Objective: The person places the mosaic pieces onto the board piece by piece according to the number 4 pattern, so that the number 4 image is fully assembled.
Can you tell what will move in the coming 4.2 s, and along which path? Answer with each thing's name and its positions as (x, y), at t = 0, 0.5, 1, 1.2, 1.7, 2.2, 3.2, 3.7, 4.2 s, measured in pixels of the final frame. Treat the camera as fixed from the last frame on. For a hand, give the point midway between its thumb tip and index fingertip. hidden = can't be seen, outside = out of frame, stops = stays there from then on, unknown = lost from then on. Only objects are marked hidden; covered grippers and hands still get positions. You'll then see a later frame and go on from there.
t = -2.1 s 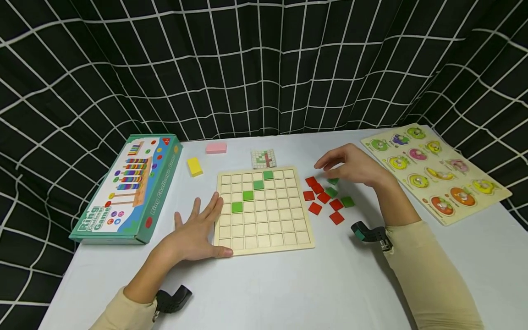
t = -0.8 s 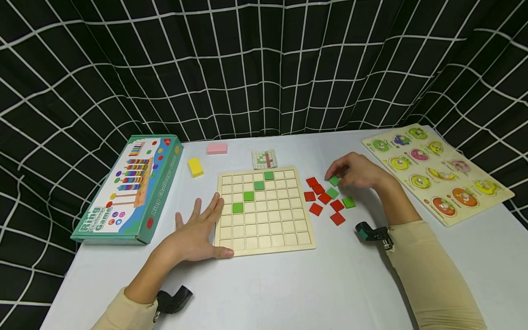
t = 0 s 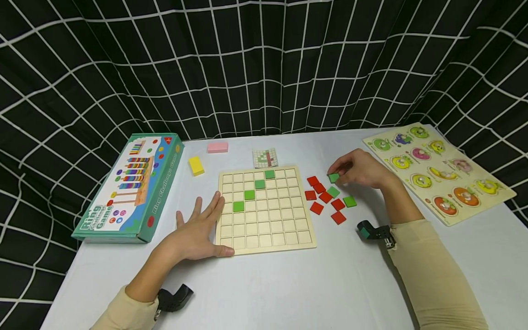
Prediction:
light green square tile: (333, 177) (327, 175) (313, 178) (305, 182) (284, 192) (262, 201) (243, 214) (239, 217) (238, 218)
right hand: (338, 178) (330, 175) (317, 179) (309, 182) (288, 193) (267, 203) (247, 217) (245, 220) (244, 221)

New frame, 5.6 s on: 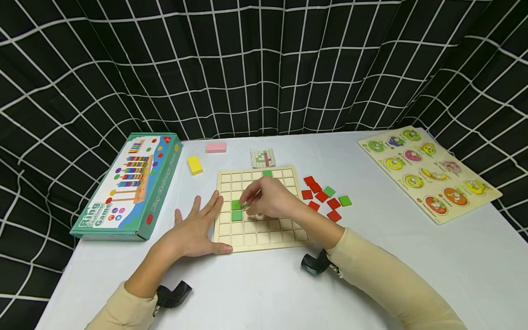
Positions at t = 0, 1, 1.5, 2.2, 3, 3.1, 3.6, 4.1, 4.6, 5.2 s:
bright green square tile: (345, 201) (345, 201) (345, 201) (345, 200) (343, 199) (343, 199) (343, 197) (343, 195) (339, 194) (328, 195)
right hand: (251, 210) (307, 190) (337, 190) (348, 197) (348, 201) (348, 201) (348, 199) (348, 197) (344, 195) (334, 196)

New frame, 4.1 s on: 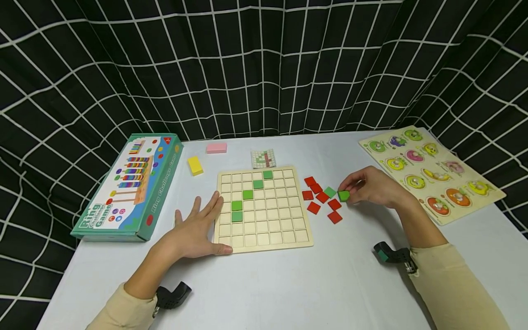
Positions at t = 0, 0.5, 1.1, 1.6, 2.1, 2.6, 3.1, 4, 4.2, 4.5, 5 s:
bright green square tile: (344, 195) (340, 195) (329, 196) (311, 195) (289, 197) (268, 205) (254, 212) (249, 215) stops
right hand: (349, 197) (345, 196) (334, 197) (317, 196) (295, 199) (275, 208) (261, 214) (255, 218) stops

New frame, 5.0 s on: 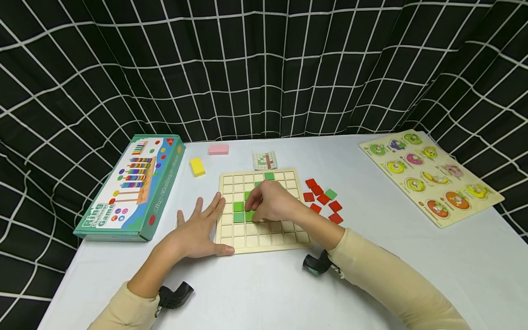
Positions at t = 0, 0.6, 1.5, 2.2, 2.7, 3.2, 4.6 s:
light green square tile: (331, 194) (331, 194) (331, 194) (331, 194) (330, 193) (331, 191) (322, 189)
right hand: (257, 216) (275, 200) (324, 188) (335, 191) (335, 193) (336, 193) (328, 190)

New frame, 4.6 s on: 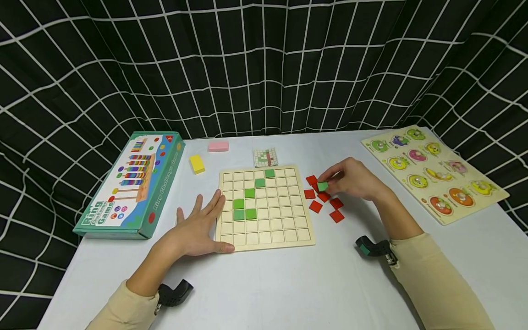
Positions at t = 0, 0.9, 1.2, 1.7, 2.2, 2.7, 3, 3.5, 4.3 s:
light green square tile: (323, 186) (304, 194) (295, 198) (278, 204) (269, 212) (263, 213) stops
right hand: (329, 187) (309, 195) (301, 199) (284, 207) (275, 214) (270, 214) (270, 214) (270, 215) (284, 195)

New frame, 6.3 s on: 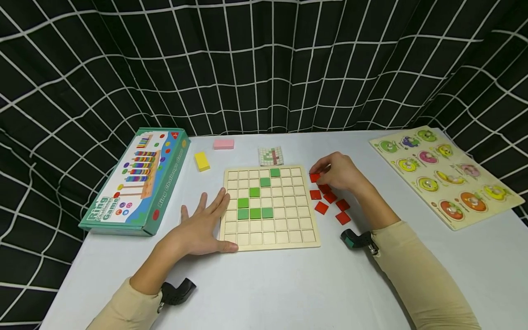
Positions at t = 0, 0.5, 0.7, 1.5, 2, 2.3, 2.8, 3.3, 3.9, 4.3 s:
red square tile: (314, 177) (312, 176) (309, 175) (282, 180) (275, 181) stops
right hand: (319, 177) (317, 176) (314, 176) (287, 180) (283, 181) (282, 182) (282, 182) (289, 181) (308, 187) (316, 191)

